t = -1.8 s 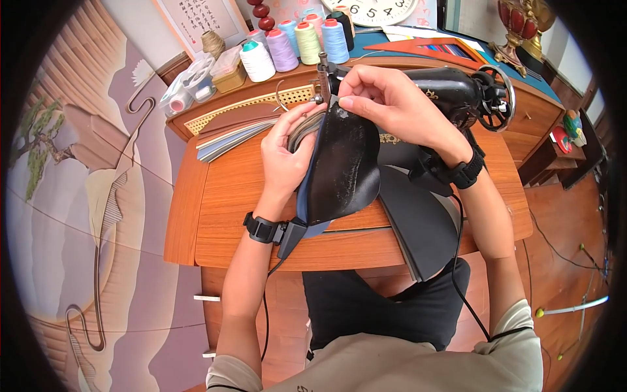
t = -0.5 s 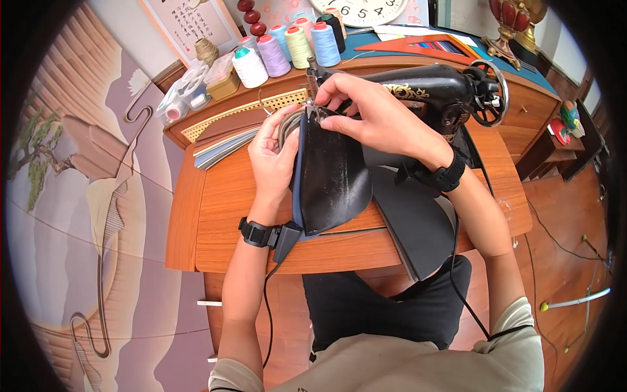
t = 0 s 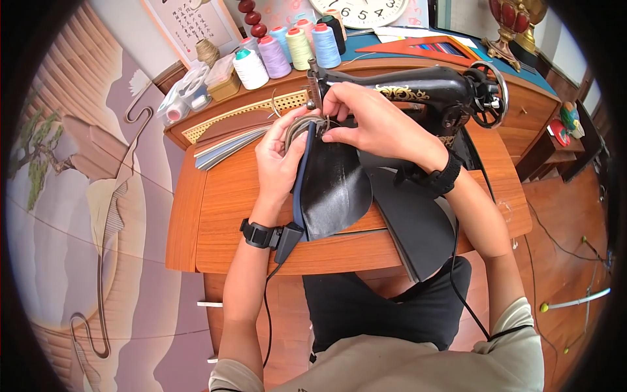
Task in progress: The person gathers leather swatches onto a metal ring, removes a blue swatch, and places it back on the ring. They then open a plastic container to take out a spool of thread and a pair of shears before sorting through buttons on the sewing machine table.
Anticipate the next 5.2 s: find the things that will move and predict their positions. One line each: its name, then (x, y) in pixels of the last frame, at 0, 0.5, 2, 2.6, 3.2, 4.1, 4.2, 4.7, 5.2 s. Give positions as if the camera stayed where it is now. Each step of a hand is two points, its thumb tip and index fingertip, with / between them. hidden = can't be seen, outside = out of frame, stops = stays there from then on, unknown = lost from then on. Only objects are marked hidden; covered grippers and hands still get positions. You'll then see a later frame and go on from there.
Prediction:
bundle of leather swatches on a metal ring: (301, 169) (301, 170) (319, 207) (326, 207) (331, 208) (330, 217) stops
glossy black leather swatch: (334, 184) (334, 185) (334, 217) (338, 214) (340, 216) (339, 234) stops
matte black leather swatch: (415, 221) (415, 221) (415, 221) (415, 221) (422, 224) (410, 226) (411, 224) (403, 221) (398, 220)
left hand: (309, 133)/(304, 105) (312, 137)/(302, 106) (319, 158)/(314, 134) (315, 156)/(312, 135) (317, 159)/(310, 135) (330, 172)/(329, 146) stops
right hand: (328, 133)/(334, 112) (322, 122)/(328, 119) (327, 139)/(325, 125) (376, 173)/(376, 166) (377, 170)/(379, 163) (365, 175)/(371, 173) (364, 172)/(369, 172) (362, 171)/(364, 169) (361, 171)/(364, 169)

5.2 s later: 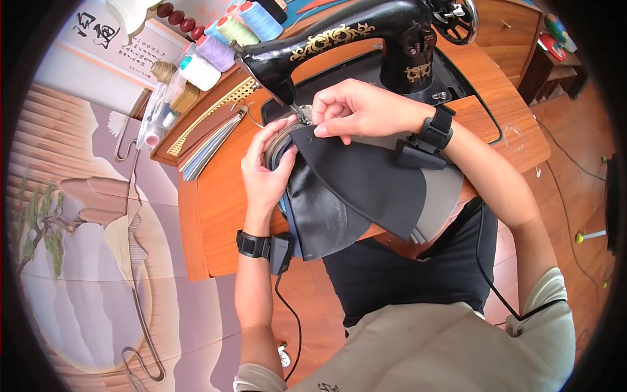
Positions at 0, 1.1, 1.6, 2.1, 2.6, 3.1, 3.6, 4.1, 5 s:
bundle of leather swatches on a metal ring: (308, 194) (306, 196) (305, 197) (304, 197) (282, 188) (287, 180) (293, 182) (305, 184) (310, 194)
glossy black leather swatch: (321, 210) (320, 211) (319, 212) (318, 211) (294, 219) (292, 216) (294, 217) (299, 221) (303, 227)
matte black leather swatch: (367, 180) (366, 181) (364, 180) (363, 182) (303, 176) (307, 177) (310, 179) (321, 187) (327, 206)
taupe leather swatch: (440, 191) (440, 191) (440, 191) (440, 191) (440, 191) (440, 191) (440, 191) (408, 179) (385, 178)
left hand: (295, 148)/(285, 121) (295, 148)/(286, 122) (295, 150)/(285, 123) (290, 146)/(276, 119) (241, 133)/(238, 122) (238, 130)/(242, 119) (258, 131)/(244, 116) (283, 140)/(260, 112) (299, 151)/(284, 114)
right hand: (319, 135)/(324, 131) (321, 137)/(323, 129) (320, 136)/(315, 135) (326, 149)/(319, 134) (347, 180)/(337, 179) (335, 124)/(334, 123) (348, 127)/(352, 119) (340, 122)/(347, 116) (326, 147)/(324, 143)

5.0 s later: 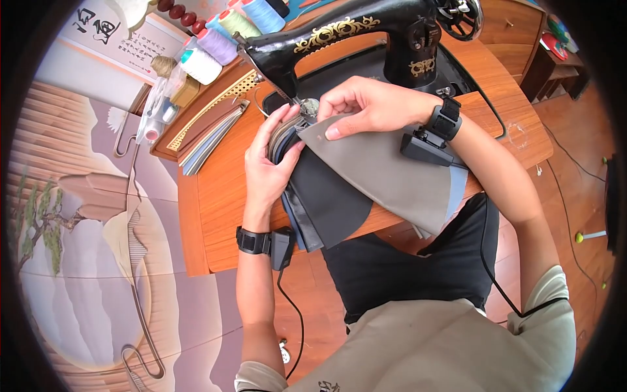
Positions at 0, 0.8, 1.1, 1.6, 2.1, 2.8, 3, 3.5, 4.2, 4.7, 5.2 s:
bundle of leather swatches on a metal ring: (313, 188) (313, 189) (315, 187) (314, 189) (314, 189) (313, 190) (314, 189) (313, 190) (311, 188) (290, 184) (297, 181)
matte black leather swatch: (332, 199) (332, 199) (332, 195) (331, 198) (332, 197) (331, 198) (331, 199) (331, 200) (330, 198) (307, 208) (300, 209)
taupe leather swatch: (390, 171) (387, 169) (385, 165) (389, 173) (391, 173) (386, 172) (385, 172) (385, 173) (375, 170) (323, 162) (326, 173)
left hand: (302, 144)/(287, 106) (304, 147)/(292, 107) (304, 147)/(290, 109) (306, 146)/(294, 108) (306, 145)/(294, 107) (305, 145)/(293, 108) (304, 146)/(295, 108) (303, 147)/(294, 109) (292, 141)/(266, 108) (256, 127)/(244, 109) (263, 124)/(253, 106)
right hand: (330, 140)/(328, 136) (324, 134)/(331, 126) (324, 118)/(334, 109) (325, 138)/(334, 130) (329, 141)/(338, 132) (325, 133)/(335, 127) (324, 131)/(334, 129) (323, 129)/(329, 130) (327, 143)/(337, 141) (324, 132)/(302, 100) (338, 165)/(322, 163)

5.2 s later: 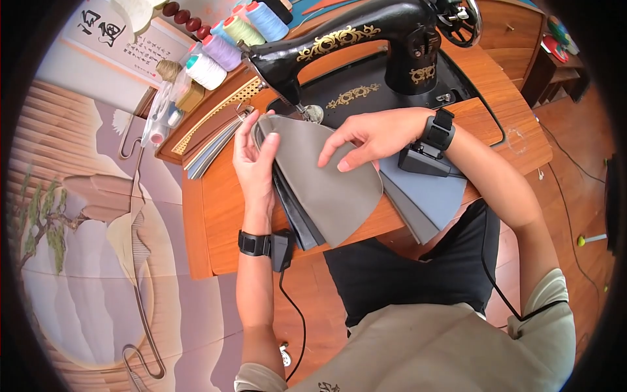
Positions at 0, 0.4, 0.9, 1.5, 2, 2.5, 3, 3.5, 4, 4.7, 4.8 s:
bundle of leather swatches on a metal ring: (299, 186) (302, 184) (303, 184) (303, 184) (311, 186) (311, 202) (311, 203) (310, 206) (309, 198) stops
taupe leather swatch: (326, 179) (321, 178) (322, 178) (323, 178) (332, 182) (334, 214) (335, 217) (334, 222) (327, 212) (323, 211) (322, 211)
light blue leather swatch: (426, 186) (426, 186) (426, 186) (415, 176) (396, 159) (368, 193) (368, 193) (372, 196) (335, 157) (342, 177) (343, 177)
right hand: (338, 171)/(323, 169) (339, 121)/(328, 116) (347, 132)/(349, 129) (350, 135)/(353, 127) (328, 104)/(331, 103) (331, 148)/(337, 146) (342, 172)/(329, 152) (348, 169)/(347, 161) (325, 110)/(332, 111) (330, 129)/(321, 133) (332, 134)/(324, 138)

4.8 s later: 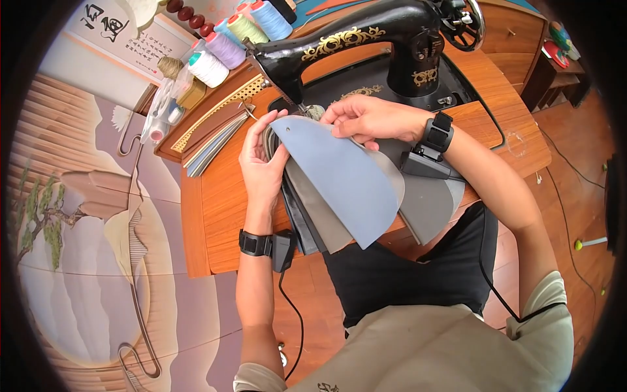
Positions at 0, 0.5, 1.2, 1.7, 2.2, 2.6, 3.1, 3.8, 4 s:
bundle of leather swatches on a metal ring: (309, 196) (308, 196) (313, 196) (312, 197) (310, 197) (310, 196) (287, 186) (297, 184) (298, 183)
taupe leather swatch: (323, 211) (323, 213) (323, 210) (323, 211) (323, 211) (323, 214) (303, 218) stops
light blue leather swatch: (345, 176) (347, 186) (353, 188) (355, 190) (360, 196) (351, 193) (307, 176) stops
dark gray leather swatch: (426, 203) (426, 203) (426, 203) (426, 203) (426, 203) (426, 203) (426, 203) (426, 203) (390, 191)
left hand: (291, 140)/(276, 112) (290, 143)/(276, 113) (300, 147)/(291, 116) (301, 148)/(294, 116) (304, 151)/(296, 118) (309, 151)/(292, 110) (235, 148)/(242, 110) (269, 135)/(242, 108) (267, 135)/(239, 110)
right hand: (335, 134)/(326, 138) (331, 137)/(324, 133) (321, 136)/(328, 142) (320, 138)/(333, 147) (320, 146)/(332, 151) (324, 143)/(327, 138) (356, 139)/(360, 128) (358, 147)/(353, 127) (358, 149)/(353, 130)

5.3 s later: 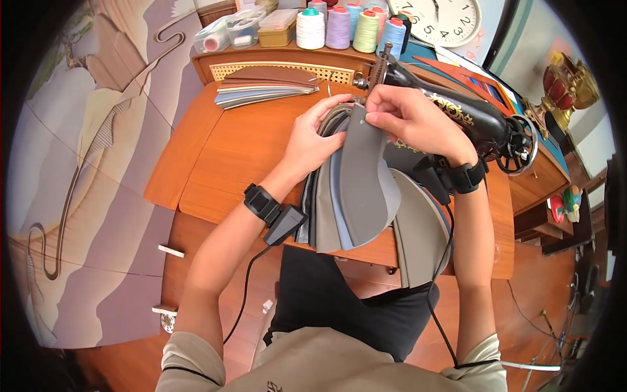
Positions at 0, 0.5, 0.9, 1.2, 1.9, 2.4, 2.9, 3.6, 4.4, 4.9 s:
light blue leather swatch: (337, 201) (339, 204) (339, 210) (341, 212) (342, 214) (342, 213) (342, 214) (347, 215) (345, 218) (341, 214)
dark gray leather swatch: (364, 178) (377, 183) (395, 184) (404, 185) (405, 187) (404, 188) (396, 189) (395, 193) (399, 197) (384, 187)
right hand: (371, 114)/(378, 117) (374, 114)/(381, 116) (379, 113)/(381, 113) (386, 119)/(387, 117) (383, 118)/(384, 119) (381, 122)/(381, 122) (377, 128)/(380, 126) (369, 136)/(380, 130) (368, 123)/(370, 122) (402, 179)/(404, 166)

